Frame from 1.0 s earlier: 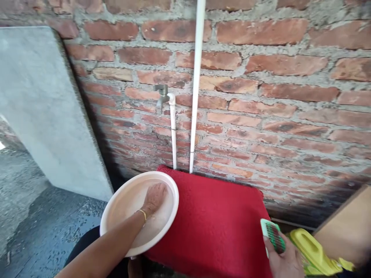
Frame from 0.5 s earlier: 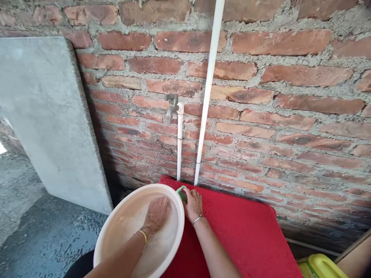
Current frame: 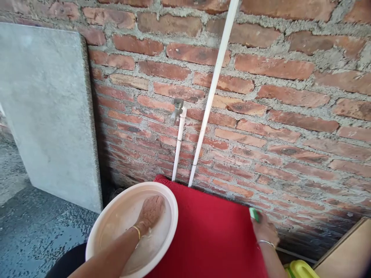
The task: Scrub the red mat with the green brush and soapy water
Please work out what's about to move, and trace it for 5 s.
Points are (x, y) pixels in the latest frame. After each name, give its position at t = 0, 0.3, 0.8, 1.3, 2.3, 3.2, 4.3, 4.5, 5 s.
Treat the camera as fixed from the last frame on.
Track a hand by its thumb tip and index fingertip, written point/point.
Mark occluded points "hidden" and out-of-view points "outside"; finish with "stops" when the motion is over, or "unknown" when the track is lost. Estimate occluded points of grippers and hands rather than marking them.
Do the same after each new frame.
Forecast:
green scrub brush: (254, 215) (235, 212) (206, 210) (252, 232) (284, 259) outside (252, 266) (211, 262) (234, 259)
right hand: (254, 214)/(259, 213) (234, 214)/(239, 210) (206, 216)/(208, 206) (246, 232)/(251, 223) (275, 251)/(282, 246) (276, 273)/(290, 270) (249, 271)/(256, 259) (210, 273)/(212, 255) (232, 261)/(237, 249)

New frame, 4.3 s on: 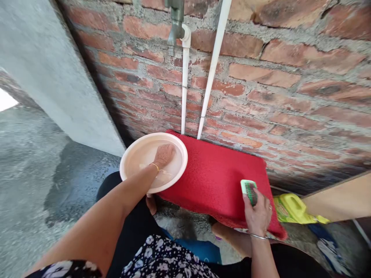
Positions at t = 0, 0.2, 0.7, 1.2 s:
green scrub brush: (250, 192) (216, 188) (235, 188) (278, 211)
left hand: (173, 150)/(172, 151) (173, 150)/(173, 151) (173, 151)/(173, 151) (187, 161)/(186, 169)
right hand: (247, 194)/(254, 189) (215, 193)/(216, 184) (233, 189)/(238, 183) (277, 209)/(281, 204)

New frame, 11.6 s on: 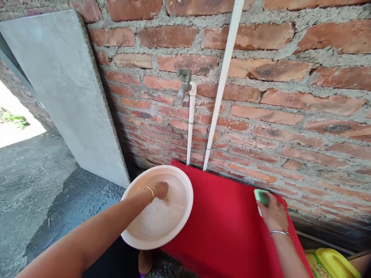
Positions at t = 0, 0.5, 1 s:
green scrub brush: (262, 199) (192, 172) (272, 196)
right hand: (259, 198)/(266, 194) (194, 177)/(195, 168) (278, 200)/(286, 197)

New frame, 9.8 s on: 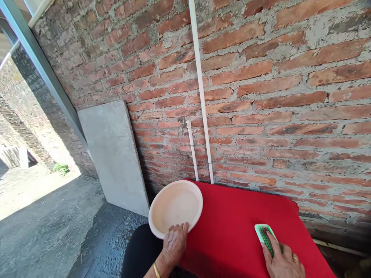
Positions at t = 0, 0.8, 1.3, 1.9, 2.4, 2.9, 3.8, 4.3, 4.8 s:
green scrub brush: (266, 239) (267, 239) (267, 240) (266, 240) (267, 241) (269, 242) (246, 234) stops
pale pink plastic basin: (176, 209) (179, 196) stops
left hand: (181, 232)/(187, 228) (196, 208)/(197, 201) (204, 202)/(205, 194) (199, 190)/(198, 192) (197, 194)/(194, 202) (217, 198)/(220, 204) (192, 212)/(193, 200) (191, 219)/(194, 211) (181, 226)/(186, 224)

